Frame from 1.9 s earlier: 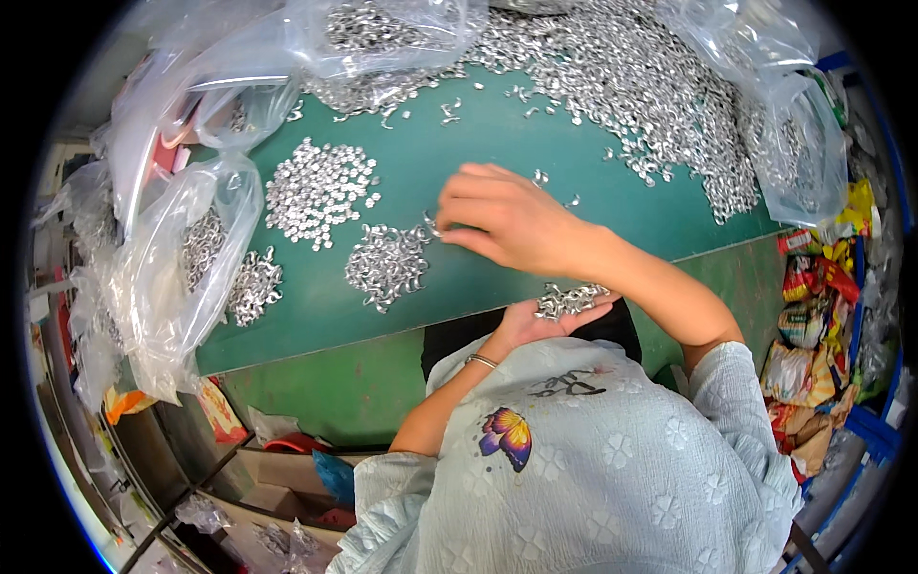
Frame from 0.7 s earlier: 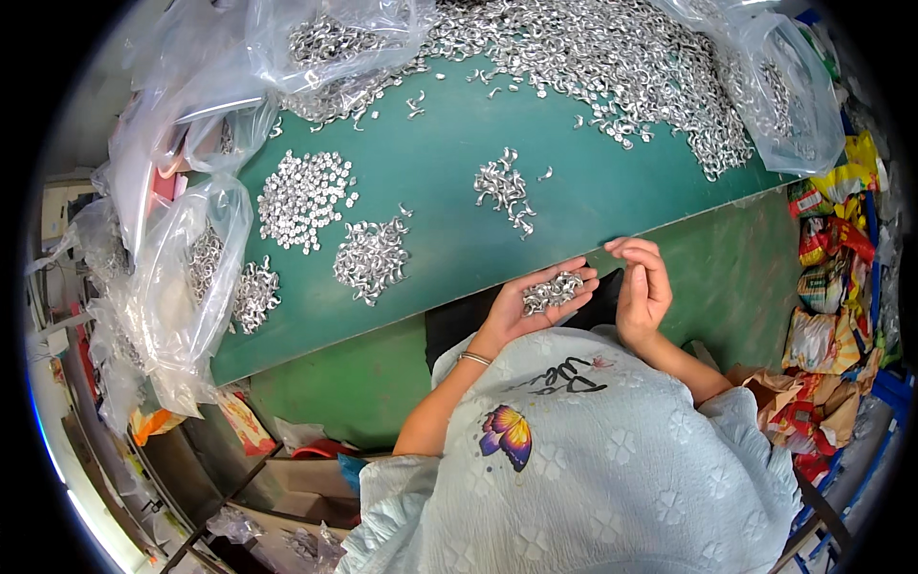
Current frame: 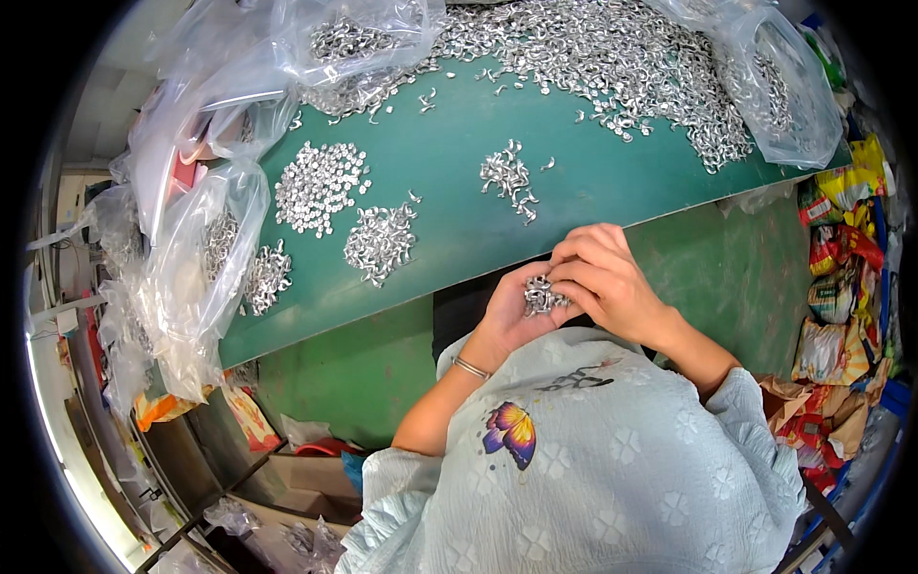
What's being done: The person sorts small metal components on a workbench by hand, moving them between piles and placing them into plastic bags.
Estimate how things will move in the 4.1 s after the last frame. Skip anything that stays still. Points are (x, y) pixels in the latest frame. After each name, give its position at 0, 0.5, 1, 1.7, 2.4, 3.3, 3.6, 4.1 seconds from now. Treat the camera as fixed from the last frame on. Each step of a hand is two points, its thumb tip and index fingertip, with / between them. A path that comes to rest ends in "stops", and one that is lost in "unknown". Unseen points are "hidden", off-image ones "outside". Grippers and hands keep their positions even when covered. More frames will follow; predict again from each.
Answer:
handful of curved metal parts: (542, 296) (527, 296) (487, 286) (481, 254) (491, 246) (478, 249) stops
left hand: (541, 260)/(570, 261) (513, 262)/(561, 253) (470, 251)/(501, 233) (463, 221)/(492, 200) (468, 218)/(507, 197) (451, 219)/(479, 195) (442, 220)/(466, 196) (449, 213)/(471, 189)
right hand: (559, 289)/(556, 277) (463, 190)/(461, 186) (503, 274)/(492, 261) (490, 232)/(491, 226) (401, 187)/(403, 182) (412, 215)/(415, 205) (447, 252)/(445, 235) (442, 237)/(448, 229)

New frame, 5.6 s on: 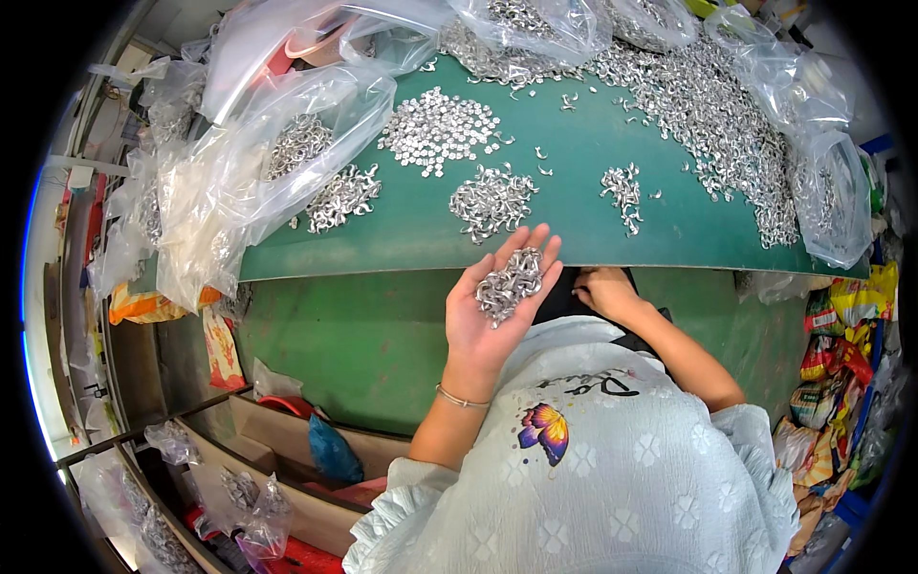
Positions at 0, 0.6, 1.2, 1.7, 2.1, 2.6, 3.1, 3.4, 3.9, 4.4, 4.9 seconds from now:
handful of curved metal parts: (508, 284) (582, 243) (604, 198) (607, 176) (605, 175) (606, 170) (678, 143) (699, 142) (684, 150) (699, 88) hidden
left hand: (485, 256)/(521, 227) (564, 205)/(607, 191) (594, 157)/(631, 145) (595, 140)/(631, 130) (596, 139)/(629, 129) (594, 138)/(606, 134) (669, 106)/(688, 109) (685, 107)/(710, 108) (679, 121)/(693, 120) (705, 74)/(711, 73) outside
right hand: (579, 296)/(582, 290) (628, 220)/(623, 188) (633, 190)/(621, 165) (630, 182)/(633, 160) (631, 172)/(633, 156) (677, 166)/(669, 152) (720, 168)/(723, 150) (739, 150)/(743, 132) (736, 161)/(740, 146) (733, 214)/(739, 203) (732, 217)/(740, 205)

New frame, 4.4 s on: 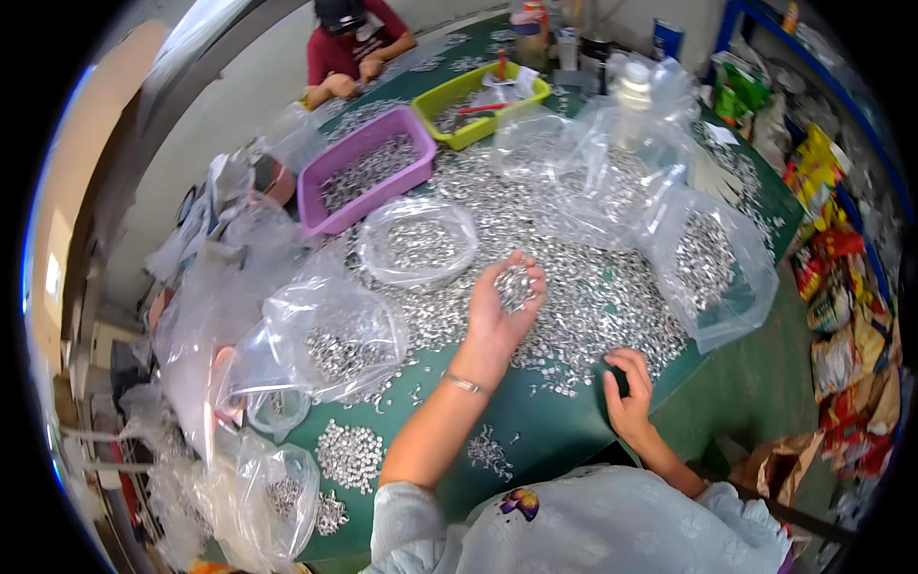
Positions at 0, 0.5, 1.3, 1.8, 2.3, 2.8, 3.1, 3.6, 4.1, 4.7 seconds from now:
small cluster of curved metal parts: (489, 453) (489, 453) (485, 459) (507, 497) (521, 513) (419, 300) hidden hidden hidden hidden
round pile of curved metal parts: (411, 497) (411, 497) (411, 497) (411, 497) (411, 497) (411, 497) (411, 497) (411, 497) (428, 473) (444, 475)
left hand: (511, 263)/(518, 254) (395, 211)/(404, 209) (516, 506)/(534, 498) (503, 473)/(538, 470) (525, 485)/(537, 492) (414, 271)/(427, 266) (433, 221)/(426, 217) (362, 420)/(389, 424) (438, 481)/(409, 470) (444, 482)/(422, 465)
right hand: (607, 372)/(608, 360) (609, 373)/(611, 360) (493, 448)/(471, 424) (524, 507)/(503, 500) (521, 474)/(508, 468) (531, 400)/(523, 378) (525, 398)/(518, 378) (479, 437)/(461, 427) (442, 472)/(418, 456) (454, 478)/(427, 458)

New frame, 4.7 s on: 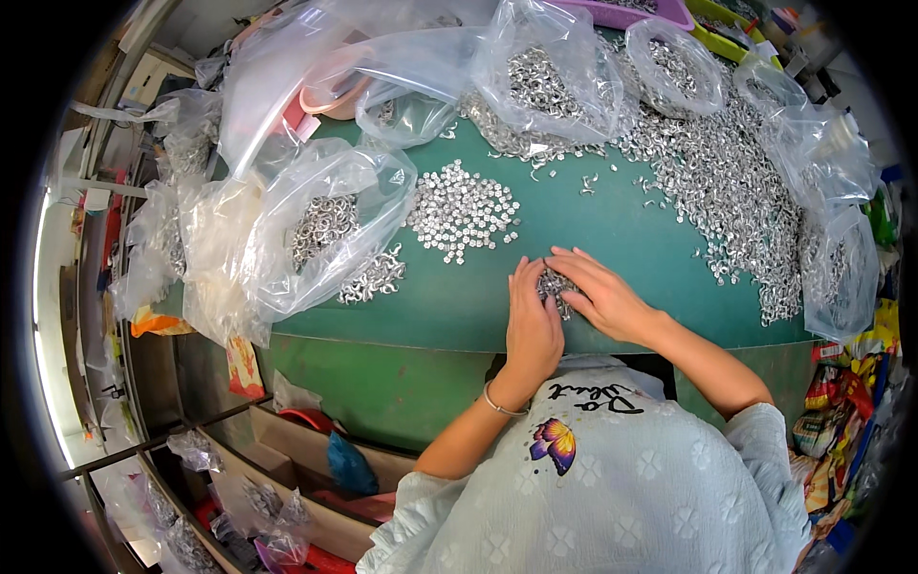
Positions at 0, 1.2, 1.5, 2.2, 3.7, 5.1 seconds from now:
round pile of curved metal parts: (555, 290) (550, 301) (548, 301) (536, 307) hidden hidden
left hand: (546, 299)/(540, 265) (544, 278)/(540, 264) (536, 269)/(539, 260) (528, 368)/(544, 373) (553, 341)/(574, 350) (519, 48)/(522, 43)
right hand: (564, 298)/(550, 260) (568, 284)/(568, 271) (568, 286)/(568, 273) (536, 324)/(522, 286) (561, 409)/(545, 391) (572, 114)/(578, 80)

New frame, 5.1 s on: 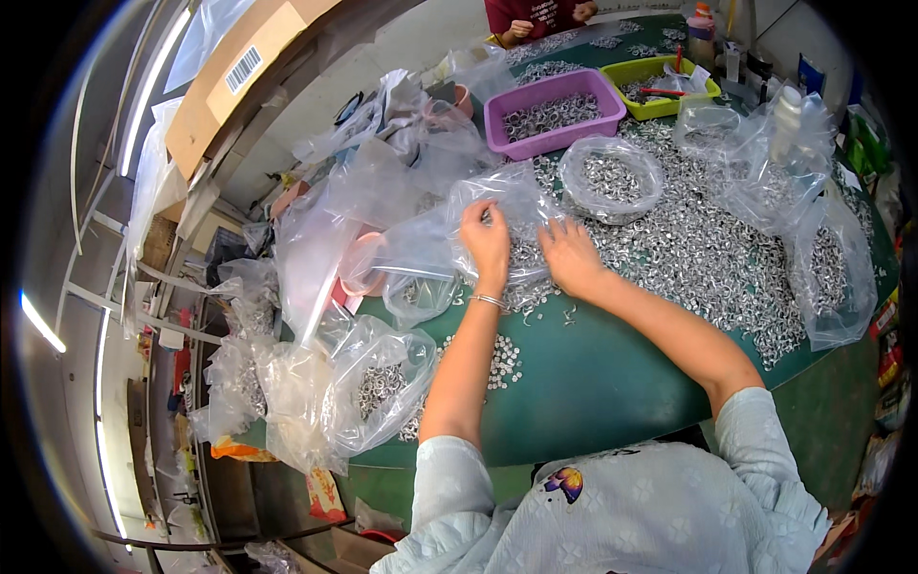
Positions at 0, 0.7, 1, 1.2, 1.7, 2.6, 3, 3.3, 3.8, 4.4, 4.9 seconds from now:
clear plastic bag of metal parts: (511, 230) (508, 232) (511, 231) (517, 233) (512, 237) (529, 242) stops
large heap of mixed metal parts: (696, 258) (696, 258) (696, 258) (696, 258) (696, 258) (706, 259) (688, 250) (679, 262) (676, 253) (685, 255) (687, 257)
left hand: (489, 211)/(492, 204) (537, 262)/(532, 227) (533, 232)/(537, 207) (529, 233)/(530, 211) (511, 268)/(524, 229) (678, 264)/(684, 241) (624, 324)/(614, 290) (608, 368)/(589, 322) (595, 363)/(595, 333) (618, 348)/(623, 320) (652, 265)/(639, 237)
right hand: (548, 252)/(544, 220) (560, 235)/(565, 230) (549, 224)/(556, 221) (567, 226)/(573, 223) (555, 243)/(558, 238) (680, 285)/(695, 247) (638, 338)/(622, 292) (631, 357)/(616, 333) (657, 323)/(646, 292) (651, 315)/(645, 299) (664, 253)/(669, 225)

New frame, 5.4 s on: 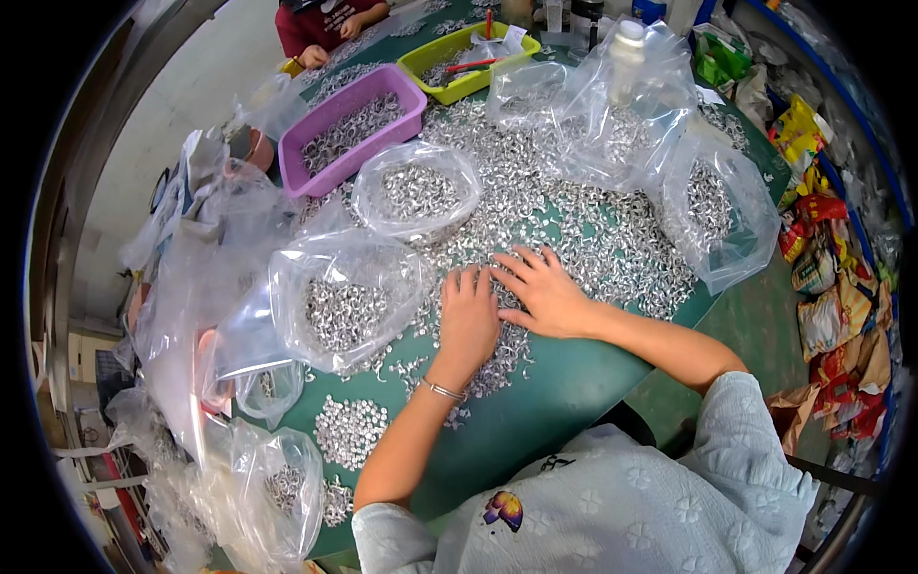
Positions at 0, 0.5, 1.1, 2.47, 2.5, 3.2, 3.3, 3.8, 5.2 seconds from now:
large heap of mixed metal parts: (542, 244) (533, 260) (509, 267) (520, 272) (522, 273) (520, 268) (521, 268) (522, 271) (534, 263)
left hand: (491, 299)/(483, 269) (494, 392)/(473, 354) (466, 414)/(437, 389) (481, 416)/(481, 387) (483, 418)/(483, 390) (487, 411)/(477, 381) (476, 396)/(469, 366) (470, 368)/(474, 348) (523, 326)/(547, 324)
right hand: (502, 316)/(495, 269) (514, 378)/(491, 342) (495, 374)/(465, 354) (536, 358)/(520, 342) (540, 350)/(525, 334) (510, 401)/(486, 377) (519, 395)/(497, 370) (497, 290)/(493, 282) (553, 330)/(551, 331)

